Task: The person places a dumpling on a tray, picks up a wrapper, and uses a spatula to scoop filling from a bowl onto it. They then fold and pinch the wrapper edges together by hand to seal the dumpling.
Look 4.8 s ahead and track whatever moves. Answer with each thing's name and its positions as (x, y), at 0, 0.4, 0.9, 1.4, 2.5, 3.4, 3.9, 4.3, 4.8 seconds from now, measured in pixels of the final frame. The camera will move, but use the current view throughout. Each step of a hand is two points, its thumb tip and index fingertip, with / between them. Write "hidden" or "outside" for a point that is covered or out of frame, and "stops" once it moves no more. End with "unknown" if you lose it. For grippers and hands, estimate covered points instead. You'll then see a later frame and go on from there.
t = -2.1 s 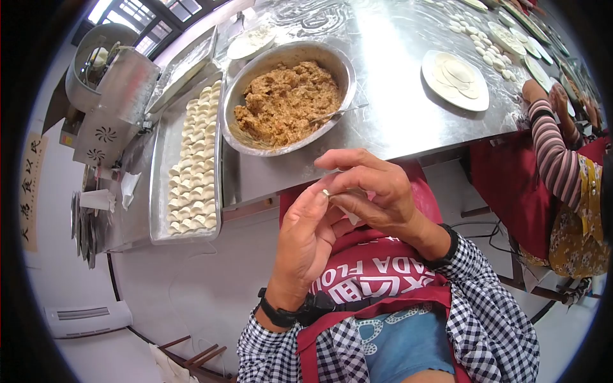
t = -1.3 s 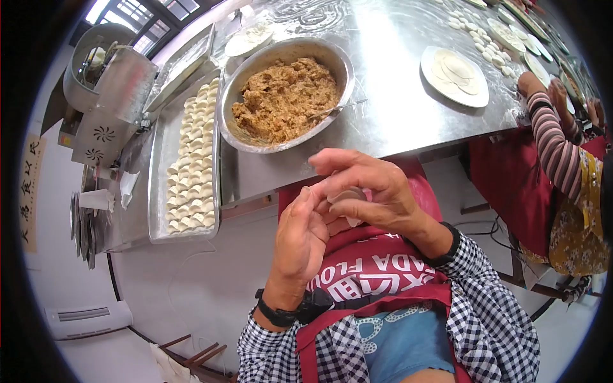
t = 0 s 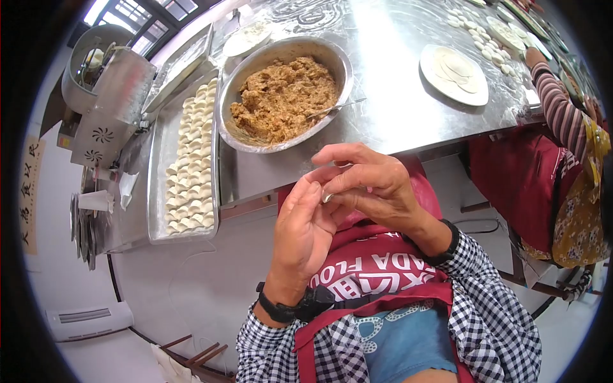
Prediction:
white dumpling: (337, 196) (336, 191) (331, 188) (332, 193) (328, 196) (340, 200) (342, 201) (343, 205) (357, 212)
left hand: (314, 183)/(333, 167) (315, 181)/(332, 165) (309, 178)/(325, 161) (300, 178)/(322, 158) (291, 175)/(328, 160) (305, 168)/(350, 161) (308, 169)/(354, 164) (305, 171)/(351, 167) (309, 174)/(359, 176)
right hand: (338, 201)/(327, 188) (337, 196)/(330, 185) (330, 191)/(329, 181) (323, 201)/(324, 184) (328, 203)/(322, 189) (336, 205)/(332, 195) (337, 210)/(333, 198) (337, 213)/(335, 203) (340, 215)/(337, 205)

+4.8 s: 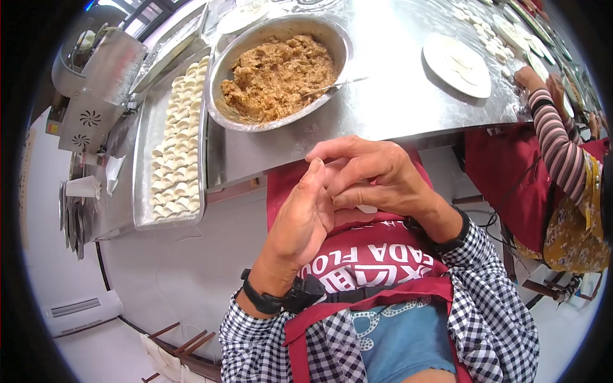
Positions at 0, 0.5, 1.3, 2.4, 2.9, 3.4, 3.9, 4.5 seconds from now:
white dumpling: (358, 199) (362, 199) (336, 186) (329, 185) (331, 178) (338, 186) (344, 201) hidden
left hand: (307, 155)/(360, 160) (317, 158)/(370, 171) (287, 156)/(335, 148) (289, 158)/(334, 143) (292, 157)/(335, 143) (299, 154)/(340, 141) (321, 152)/(366, 155) (334, 155)/(361, 151)
right hand: (339, 202)/(336, 190) (346, 210)/(335, 190) (337, 213)/(324, 170) (327, 177)/(328, 161) (328, 172)/(324, 155) (341, 184)/(331, 171) (352, 204)/(343, 191) (354, 217)/(350, 207)

